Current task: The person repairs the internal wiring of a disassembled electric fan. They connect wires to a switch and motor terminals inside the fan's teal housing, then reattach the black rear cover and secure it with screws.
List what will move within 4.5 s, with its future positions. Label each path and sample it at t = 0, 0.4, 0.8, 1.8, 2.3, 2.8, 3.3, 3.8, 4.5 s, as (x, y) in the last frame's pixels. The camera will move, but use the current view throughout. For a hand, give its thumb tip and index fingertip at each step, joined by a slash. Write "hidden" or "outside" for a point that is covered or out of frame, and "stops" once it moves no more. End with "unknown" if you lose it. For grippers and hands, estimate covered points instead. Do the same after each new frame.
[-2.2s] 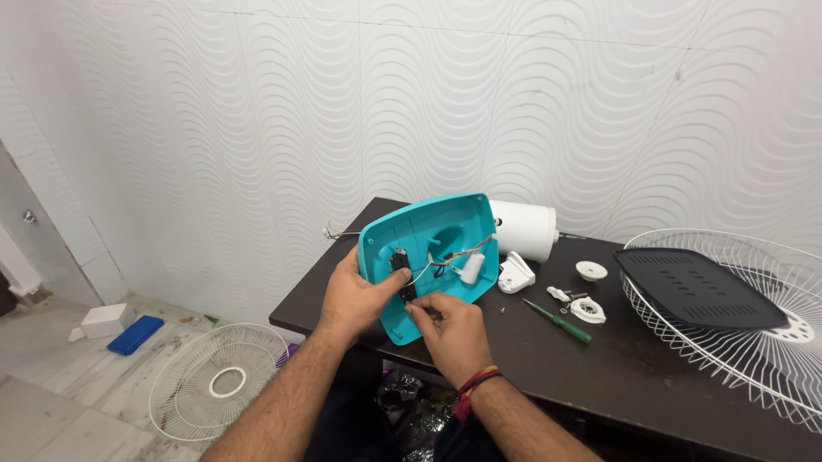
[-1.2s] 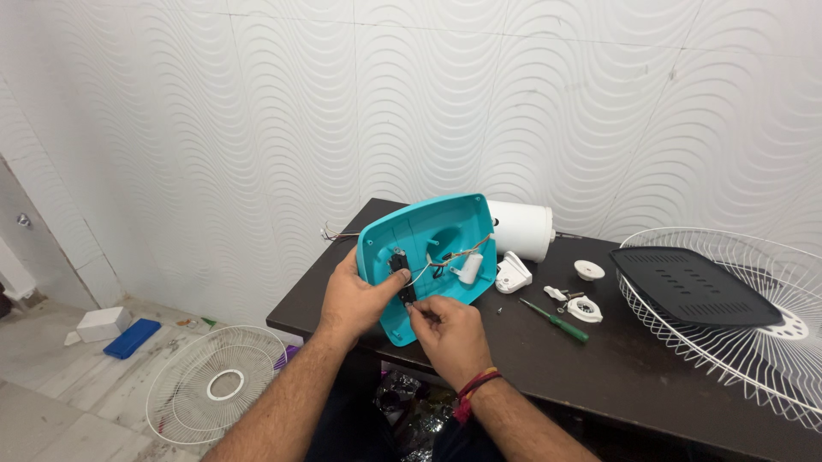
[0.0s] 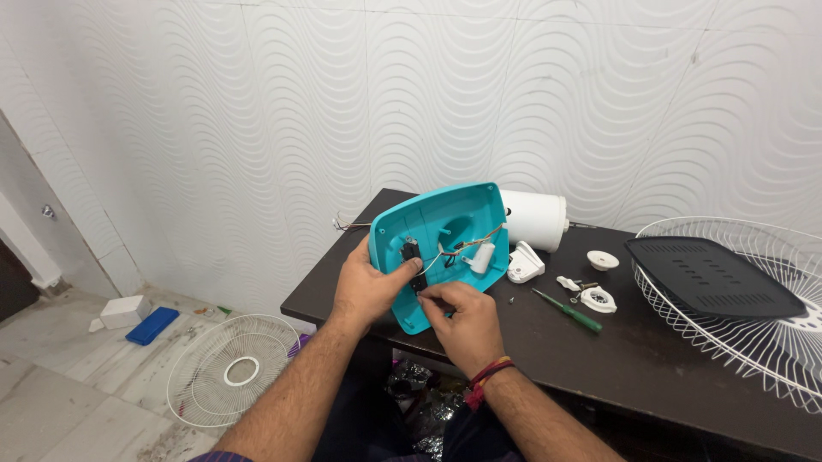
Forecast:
green-handled screwdriver: (569, 312) (569, 312) (569, 312) (569, 312) (552, 302) (511, 295) (467, 315) (466, 314) (448, 308)
left hand: (417, 263)/(406, 241) (418, 263)/(405, 242) (419, 264)/(405, 243) (415, 263)/(401, 239) (418, 263)/(403, 239) (426, 272)/(403, 248) (422, 268)/(405, 263) stops
right hand: (423, 301)/(424, 295) (423, 301)/(427, 297) (426, 302)/(426, 293) (472, 290)/(479, 280) (551, 310)/(548, 294) (519, 308)/(511, 289) (463, 312)/(454, 305) (460, 315)/(453, 303) (451, 319)/(457, 313)

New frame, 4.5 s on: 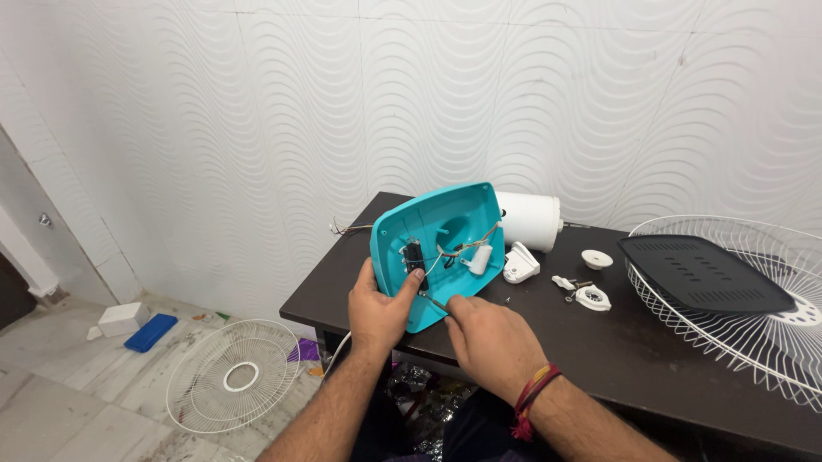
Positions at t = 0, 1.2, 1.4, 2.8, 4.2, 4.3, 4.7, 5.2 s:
left hand: (419, 271)/(403, 267) (426, 282)/(401, 260) (425, 282)/(401, 260) (424, 278)/(400, 257) (424, 276)/(395, 249) stops
right hand: (449, 321)/(454, 316) (452, 313)/(458, 313) (445, 306)/(447, 305) (443, 306)/(455, 299) (441, 306)/(452, 296) (442, 301)/(458, 295) (442, 309)/(454, 302) (441, 297)/(452, 309)

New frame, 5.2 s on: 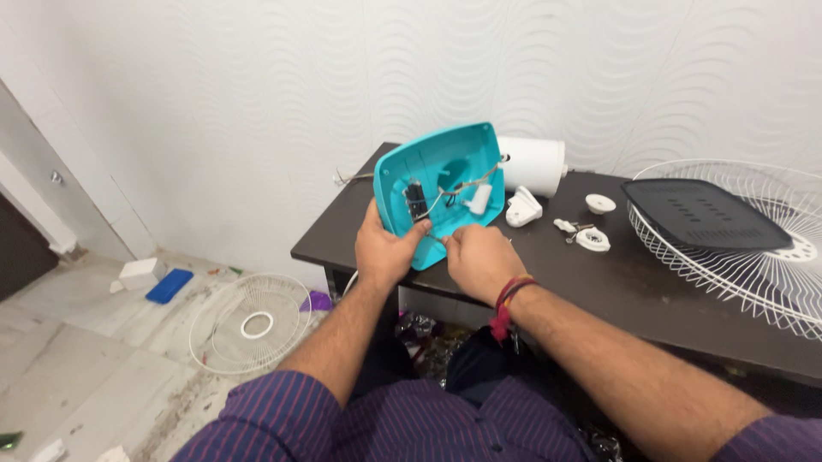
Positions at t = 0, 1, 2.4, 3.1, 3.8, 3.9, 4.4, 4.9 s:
teal fan base housing: (439, 190) (441, 197) (440, 196) (448, 202) stops
green-handled screwdriver: (443, 241) (440, 245) (456, 244) (478, 247) (546, 258) (543, 257) (577, 262) (577, 262)
left hand: (427, 223)/(398, 199) (428, 227)/(401, 204) (422, 226)/(403, 212) (429, 247)/(407, 212) (430, 234)/(404, 212) (433, 228)/(396, 195) (418, 197)/(395, 144) (405, 198)/(392, 147)
right hand: (443, 240)/(454, 253) (443, 246)/(450, 259) (466, 250)/(465, 254) (460, 253)/(455, 249) (540, 261)/(540, 260) (539, 262)/(540, 260) (507, 258)/(506, 251) (515, 252)/(511, 243)

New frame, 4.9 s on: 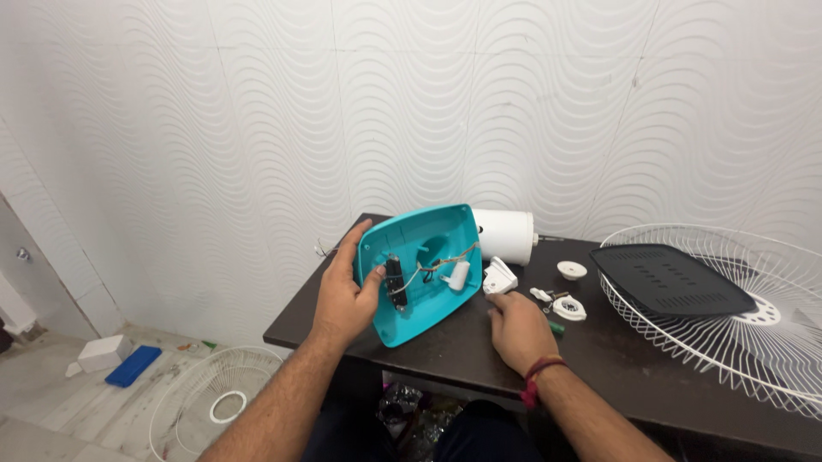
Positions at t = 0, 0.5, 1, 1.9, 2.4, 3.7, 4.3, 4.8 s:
white cylindrical capacitor: (459, 275) (460, 274) (457, 273) (460, 285) (458, 282) (448, 266) stops
small metal screw: (488, 296) (486, 292) (482, 312) hidden hidden hidden (455, 245) (442, 242)
left hand: (381, 269)/(367, 221) (432, 259)/(444, 246) (418, 237)/(430, 223) (412, 255)/(422, 255) (411, 261)/(425, 257) (423, 266)/(431, 260) stops
right hand: (492, 312)/(487, 303) (492, 308)/(486, 297) (500, 316)/(484, 314) (461, 271)/(476, 288) (454, 276)/(454, 283) (447, 265)/(446, 277) (475, 249)/(467, 241) (452, 242)/(455, 230)

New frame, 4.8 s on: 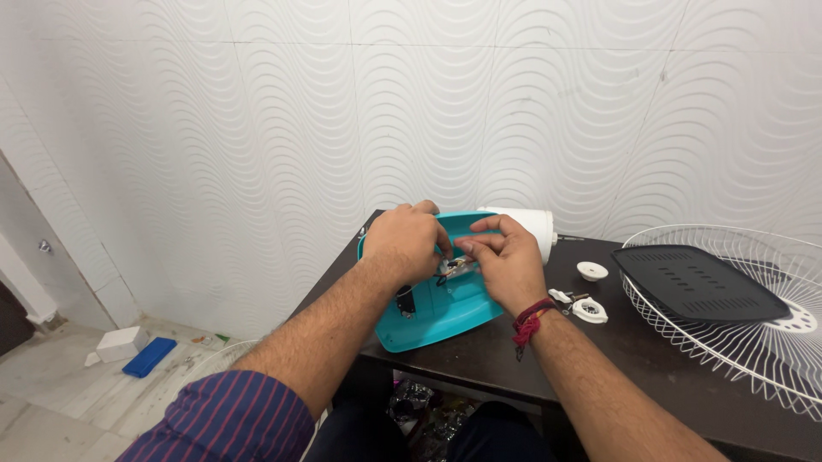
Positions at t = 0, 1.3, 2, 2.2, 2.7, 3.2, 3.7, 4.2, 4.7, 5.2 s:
green-handled screwdriver: (557, 326) (557, 326) (557, 326) (557, 326) (557, 326) (557, 326) (543, 319) (542, 283) (482, 282) (479, 281)
small metal screw: (459, 244) (446, 260) (443, 262) (445, 261) (444, 263) (444, 265) stops
right hand: (468, 244)/(472, 231) (453, 263)/(471, 241) (448, 262)/(462, 238) (452, 261)/(464, 239) (451, 262)/(468, 252) (450, 266)/(460, 261) (533, 321)/(544, 313) (531, 283)/(533, 279) (469, 276)/(470, 268) (467, 275)/(468, 269)

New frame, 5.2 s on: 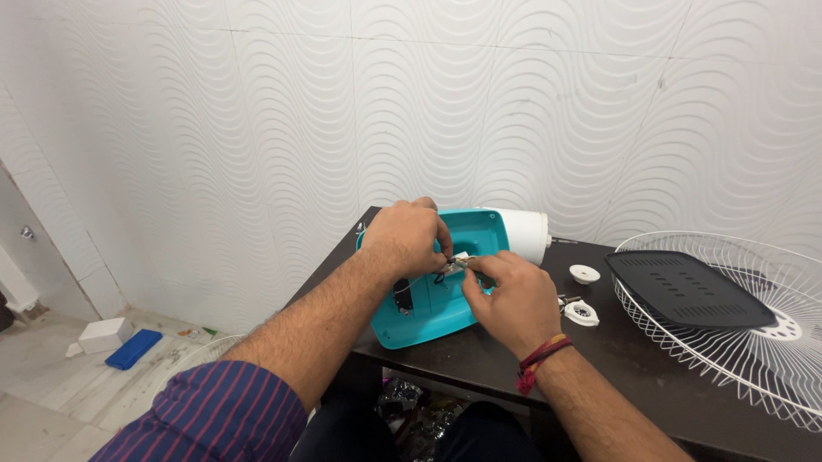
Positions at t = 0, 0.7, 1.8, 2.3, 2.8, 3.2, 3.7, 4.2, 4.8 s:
green-handled screwdriver: (482, 277) (476, 277) (445, 262) (450, 264) (449, 262) stops
left hand: (439, 270)/(441, 261) (439, 270)/(442, 261) (436, 270)/(444, 257) (439, 268)/(443, 257) (439, 264)/(444, 245) (439, 266)/(445, 256) stops
right hand: (466, 272)/(468, 267) (465, 273)/(468, 268) (460, 273)/(466, 261) (470, 268)/(467, 269) (468, 267)/(455, 253) (459, 257)/(474, 270) (457, 258)/(473, 269) (459, 264)/(472, 263) (458, 259)/(471, 256)

